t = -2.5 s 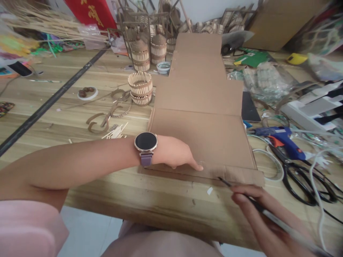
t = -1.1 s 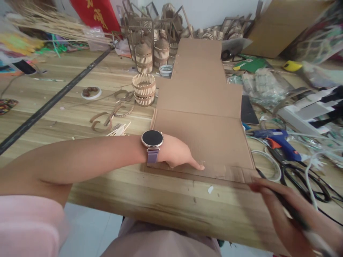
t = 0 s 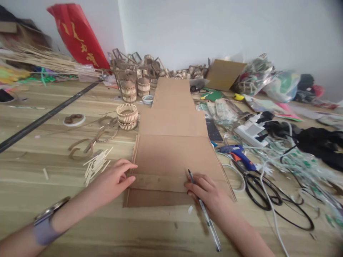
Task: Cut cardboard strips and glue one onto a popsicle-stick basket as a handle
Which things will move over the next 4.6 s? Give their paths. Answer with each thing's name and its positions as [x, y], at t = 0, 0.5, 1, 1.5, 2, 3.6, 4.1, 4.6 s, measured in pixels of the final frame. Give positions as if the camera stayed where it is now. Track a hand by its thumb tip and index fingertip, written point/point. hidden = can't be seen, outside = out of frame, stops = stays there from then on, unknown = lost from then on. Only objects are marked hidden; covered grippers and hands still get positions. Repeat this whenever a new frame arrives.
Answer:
black and clear pen: [204, 209] [202, 208] [204, 198] [198, 190] [198, 190] [193, 177] [192, 178] [228, 157]
left hand: [133, 175]/[137, 170] [129, 186]/[135, 175] [134, 188]/[135, 176] [131, 188]/[133, 180] [128, 188]/[133, 183] unknown
right hand: [192, 190]/[184, 188] [191, 190]/[183, 188] [187, 183]/[185, 185] [188, 182]/[181, 183] [188, 183]/[181, 181] [190, 178]/[183, 178] [190, 181]/[183, 179] [221, 148]/[220, 147]

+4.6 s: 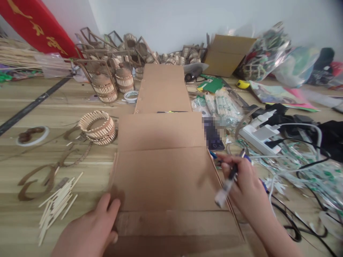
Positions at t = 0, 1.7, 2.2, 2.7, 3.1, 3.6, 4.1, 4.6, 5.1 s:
black and clear pen: [230, 179] [210, 214] hidden outside [186, 245] [184, 250] [184, 250] [183, 252] [183, 253]
cardboard strip: hidden [169, 214] [179, 219] [168, 218] [166, 226] [164, 231] [163, 233] stops
right hand: [222, 166]/[220, 163] [194, 193]/[196, 187] unknown

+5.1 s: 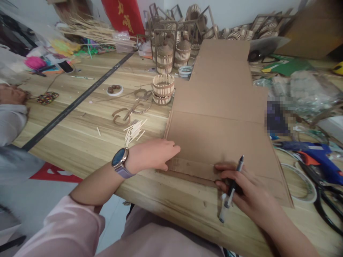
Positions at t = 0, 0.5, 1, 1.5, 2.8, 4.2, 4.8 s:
black and clear pen: [232, 189] [232, 189] [231, 189] [254, 201] [220, 195] [244, 205] [239, 203]
left hand: [164, 167]/[169, 157] [164, 166]/[169, 157] [166, 160]/[185, 163] [167, 162]/[190, 166] [168, 164]/[192, 165] stops
right hand: [221, 182]/[221, 181] [221, 181]/[220, 180] [220, 182]/[220, 180] [229, 181]/[224, 174] [204, 177]/[201, 174] [216, 176]/[207, 163] [197, 181]/[196, 183]

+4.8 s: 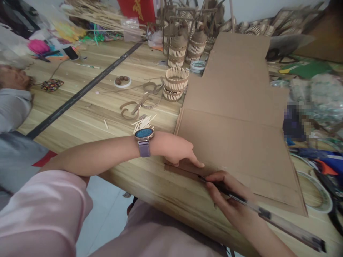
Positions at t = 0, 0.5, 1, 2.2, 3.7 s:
black and clear pen: [256, 209] [243, 206] [209, 195] [204, 186] [240, 208]
cardboard strip: [224, 177] [224, 176] [223, 175] [223, 174] [230, 182]
left hand: [177, 161]/[203, 167] [177, 159]/[203, 168] [181, 163]/[198, 172] [177, 161]/[200, 171] [167, 163]/[178, 164]
right hand: [209, 182]/[207, 185] [201, 181]/[200, 184] [181, 175]/[178, 177] [175, 170]/[173, 171] [196, 177]/[187, 171]

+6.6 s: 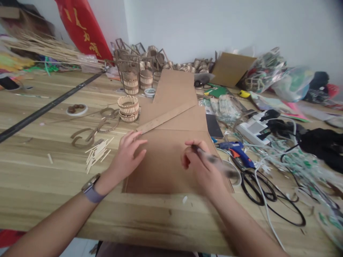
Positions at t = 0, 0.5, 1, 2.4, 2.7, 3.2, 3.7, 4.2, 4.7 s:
black and clear pen: [213, 161] [165, 127] stops
black smartphone: [214, 126] [218, 121] [222, 116] [226, 124] stops
left hand: [143, 148]/[146, 143] [142, 151]/[148, 145] [143, 151]/[148, 149] [143, 152]/[148, 153] [143, 153]/[149, 154] [144, 153]/[150, 155] stops

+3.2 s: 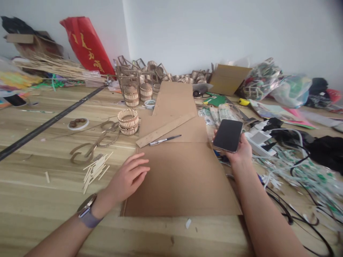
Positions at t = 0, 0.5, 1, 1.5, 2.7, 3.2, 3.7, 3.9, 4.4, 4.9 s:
black smartphone: [228, 136] [228, 134] [227, 135] [227, 134] [223, 130] [219, 133] [218, 136] [215, 136] stops
left hand: [143, 170]/[149, 171] [144, 170]/[149, 172] [144, 171]/[150, 173] [145, 172]/[150, 173] [147, 175]/[152, 177] [150, 184]/[155, 184] [156, 203]/[158, 192] [157, 221]/[161, 197] [155, 222]/[163, 201] [152, 211]/[162, 197]
right hand: [243, 134]/[229, 126] [239, 132]/[227, 124] [243, 134]/[228, 125] [238, 130]/[226, 124] [229, 122]/[218, 125] [219, 126]/[215, 128] [225, 122]/[224, 121] [210, 130]/[210, 130] [169, 143]/[170, 140] [198, 146]/[196, 148]

